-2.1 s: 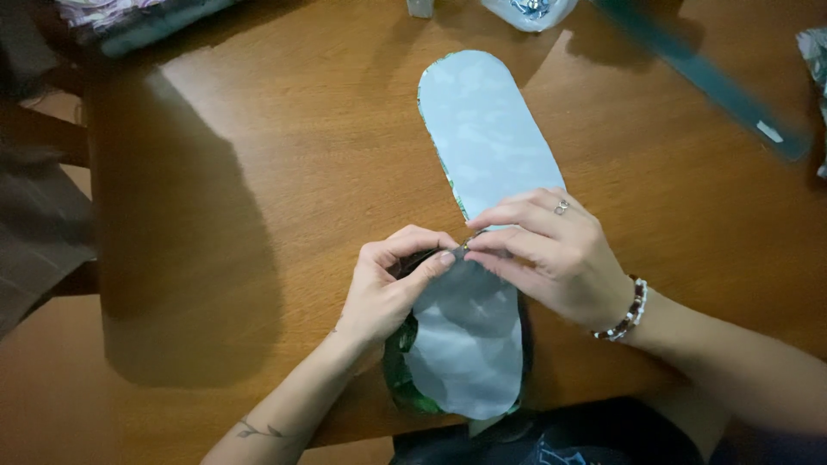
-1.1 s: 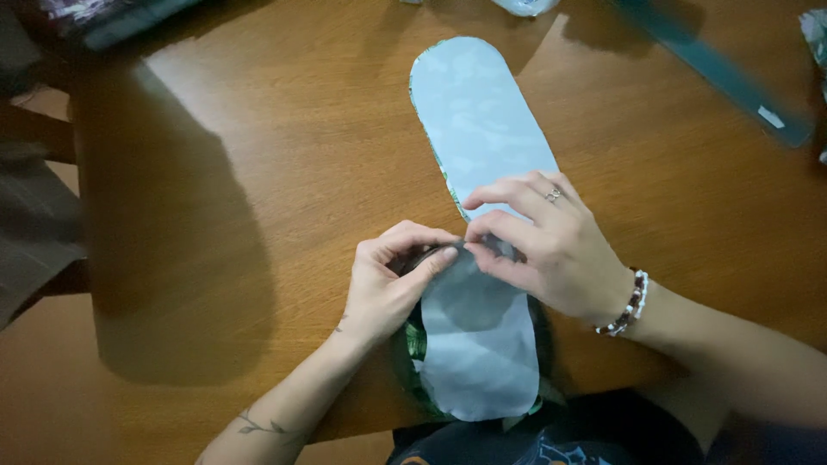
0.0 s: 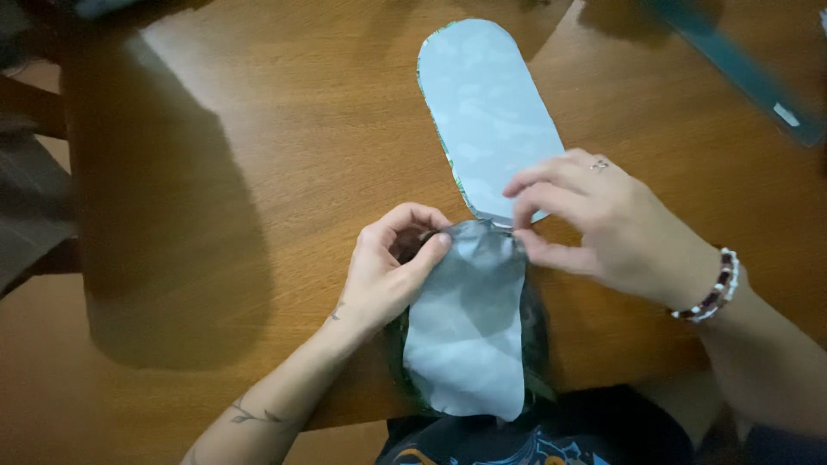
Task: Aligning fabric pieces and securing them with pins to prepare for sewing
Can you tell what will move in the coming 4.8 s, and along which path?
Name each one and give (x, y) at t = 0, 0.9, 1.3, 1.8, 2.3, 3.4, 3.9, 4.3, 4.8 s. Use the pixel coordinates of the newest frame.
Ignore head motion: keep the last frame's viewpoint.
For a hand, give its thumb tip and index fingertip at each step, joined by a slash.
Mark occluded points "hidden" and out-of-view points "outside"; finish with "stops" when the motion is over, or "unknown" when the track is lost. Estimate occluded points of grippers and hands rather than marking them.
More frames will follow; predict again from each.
camouflage oval fabric piece with pale backing: (468, 323) (466, 332) (447, 333) (442, 328) (463, 330) (461, 319) (469, 317) (467, 313) (474, 299)
camouflage and leaf-print zipper strip loop: (535, 336) (536, 346) (520, 350) (515, 347) (530, 340) (522, 303) (520, 287) (521, 287) (556, 297)
small sewing pin: hidden (474, 239) (502, 206) hidden hidden hidden hidden hidden hidden
left hand: (445, 239)/(447, 236) (472, 263)/(462, 224) (448, 246)/(459, 243) (449, 233)/(453, 241) (451, 242)/(460, 244) (436, 225)/(435, 216) (436, 225)/(439, 215) (433, 226)/(436, 215) (412, 213)/(410, 210)
right hand: (516, 241)/(523, 230) (483, 244)/(487, 240) (517, 215)/(523, 208) (477, 253)/(483, 247) (471, 250)/(476, 248) (486, 172)/(472, 166) unknown

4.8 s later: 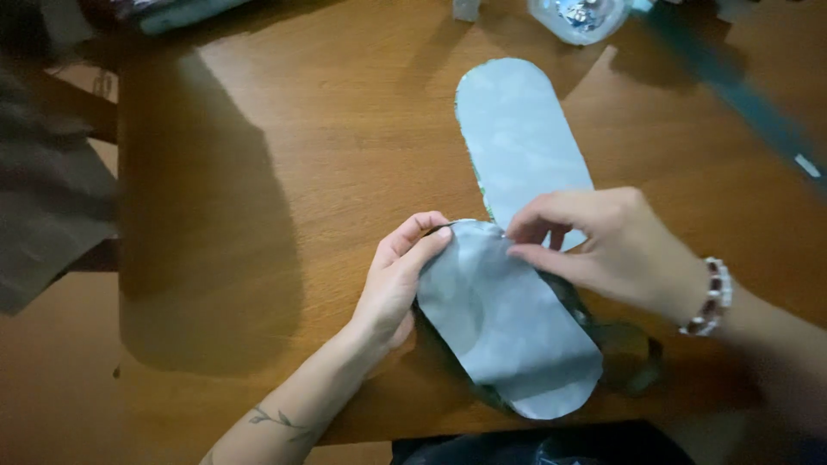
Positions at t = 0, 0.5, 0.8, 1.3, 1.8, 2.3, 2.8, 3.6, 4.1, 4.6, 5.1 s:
camouflage oval fabric piece with pale backing: (507, 319) (507, 314) (507, 310) (507, 309) (506, 306) (515, 302) (504, 298) (494, 288) (544, 355) stops
green leaf-print oval fabric piece: hidden hidden hidden hidden hidden (486, 300) (487, 324) (462, 274) stops
camouflage and leaf-print zipper strip loop: (588, 323) (598, 310) (600, 305) (599, 304) (601, 305) (566, 263) (556, 264) (541, 219) (533, 186) (546, 189) (541, 199)
left hand: (448, 233)/(446, 231) (442, 235)/(443, 232) (437, 231)/(438, 229) (435, 230)/(435, 227) (432, 229)/(431, 224) (449, 240)/(452, 208) (432, 214)/(452, 205) (422, 207)/(443, 205) (442, 230)/(446, 198) (390, 218)/(424, 188) (434, 224)/(449, 207)
right hand: (513, 259)/(514, 245) (493, 240)/(493, 232) (490, 235)/(485, 204) (492, 232)/(484, 215) (510, 232)/(504, 217) unknown

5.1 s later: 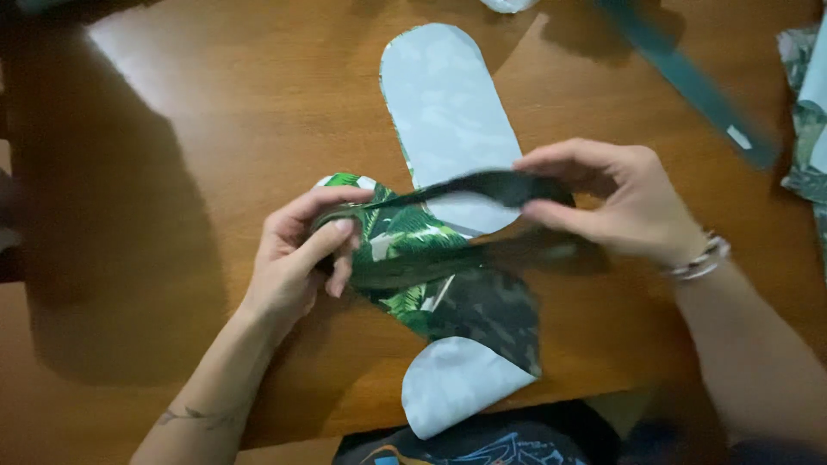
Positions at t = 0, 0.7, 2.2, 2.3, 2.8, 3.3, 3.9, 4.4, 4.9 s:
camouflage and leaf-print zipper strip loop: (465, 194) (476, 221) (468, 212) stops
left hand: (353, 224)/(371, 205) (362, 244)/(351, 224) (373, 242)/(370, 220) (372, 240)/(370, 218) (374, 239)/(373, 219) (373, 238)/(373, 218) (371, 237)/(372, 216) (369, 235)/(371, 216) (369, 234)/(367, 209)
right hand: (530, 213)/(522, 166) (603, 171)/(619, 207) (560, 170)/(595, 192) (557, 173)/(596, 190) (556, 167)/(588, 175) (559, 168)/(586, 192) (566, 162)/(593, 193) (572, 161)/(593, 196) (559, 171)/(592, 197)

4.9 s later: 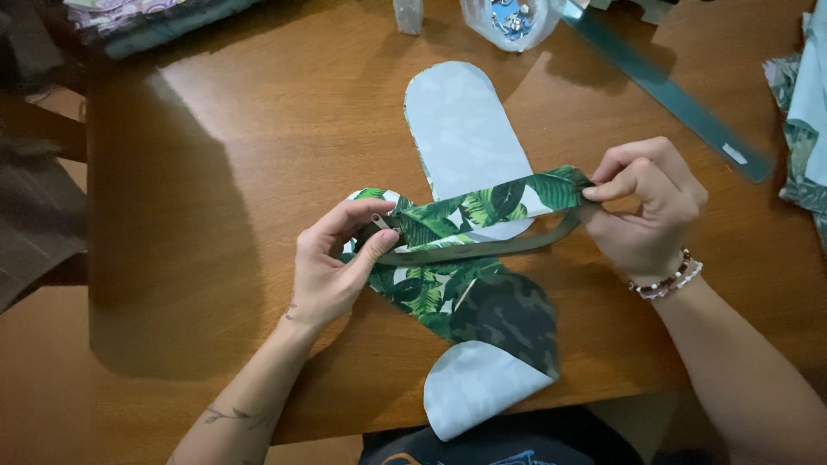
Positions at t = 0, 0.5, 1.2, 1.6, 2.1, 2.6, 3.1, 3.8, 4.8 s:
left hand: (395, 232)/(394, 209) (392, 229)/(389, 205) (393, 231)/(386, 205) (391, 228)/(385, 203) (378, 221)/(379, 192) (375, 219)/(378, 192) (375, 219)/(379, 192) (378, 220)/(388, 198) (380, 220)/(390, 199)
right hand: (564, 175)/(595, 198) (568, 171)/(593, 197) (572, 171)/(592, 198) (578, 172)/(596, 202) (585, 178)/(591, 208) (584, 178)/(591, 210) (582, 177)/(589, 207) (594, 174)/(593, 207) (594, 173)/(595, 207)

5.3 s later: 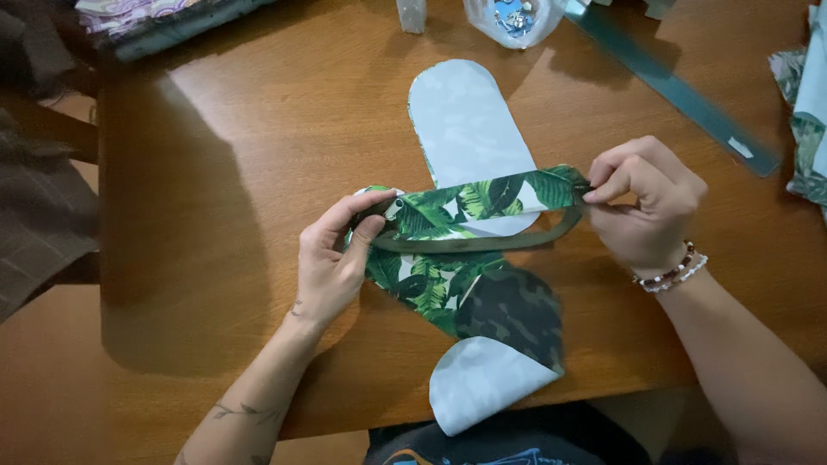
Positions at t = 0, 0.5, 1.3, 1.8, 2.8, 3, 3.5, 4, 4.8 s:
camouflage oval fabric piece with pale backing: (505, 342) (505, 342) (505, 342) (505, 342) (503, 342) (505, 343) (435, 280) (405, 276) (486, 145)
green leaf-print oval fabric piece: (430, 270) (430, 270) (430, 270) (430, 270) (430, 270) (430, 270) (368, 277) (356, 219) (457, 217)
camouflage and leaf-print zipper strip loop: (478, 205) (477, 204) (474, 203) (461, 216) (358, 317) (305, 301) (246, 305) (329, 326) (343, 315)
left hand: (380, 215)/(393, 196) (380, 217)/(391, 194) (365, 210)/(374, 183) (363, 214)/(357, 182) (354, 266)/(371, 252) (325, 240)/(330, 239) (253, 237)/(274, 235) (304, 268)/(327, 227) (363, 244)/(342, 200)
right hand: (595, 170)/(596, 200) (593, 167)/(595, 199) (583, 168)/(568, 144) (554, 274)/(550, 243) (518, 332)/(513, 274) (529, 330)/(512, 285) (399, 226)/(364, 230) (404, 278)/(398, 199) (505, 111)/(530, 122)

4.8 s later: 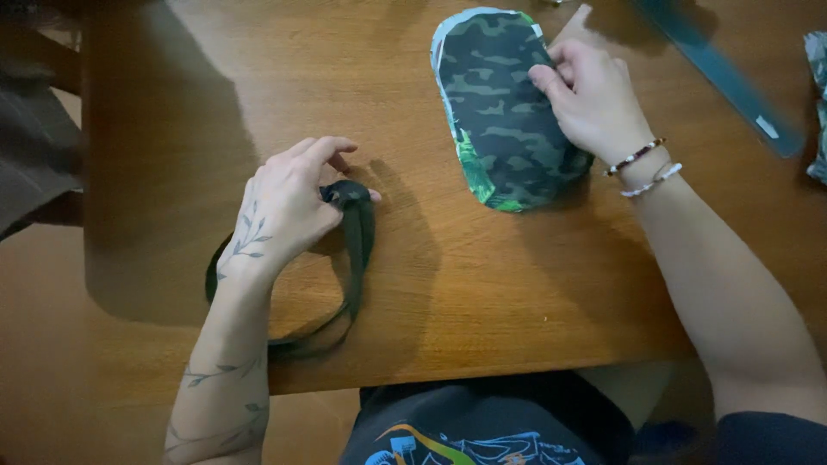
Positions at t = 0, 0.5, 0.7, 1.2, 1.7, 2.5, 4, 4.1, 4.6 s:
camouflage oval fabric piece with pale backing: (510, 103) (499, 90) (502, 89) (498, 99) (497, 104) (502, 102) (576, 70) stops
green leaf-print oval fabric piece: (481, 174) (476, 159) (479, 156) (456, 151) (456, 151) hidden hidden hidden hidden
camouflage and leaf-print zipper strip loop: (351, 271) (351, 270) (351, 268) (353, 268) (378, 302) (383, 298) (432, 222) (444, 190) (506, 99)
left hand: (378, 198)/(356, 149) (374, 194)/(358, 153) (374, 195)/(356, 152) (373, 194)/(356, 155) (439, 221)/(451, 185) (451, 224)/(456, 182) (464, 148)/(465, 78) (490, 136)/(498, 93) (520, 127)/(517, 120)
right hand: (533, 68)/(560, 81) (520, 57)/(538, 46) (526, 56)/(542, 57) (527, 58)/(539, 56) (527, 73)/(541, 55) (516, 93)/(537, 66) (462, 176)/(449, 107) (486, 128)/(472, 98) (521, 15)/(525, 1)

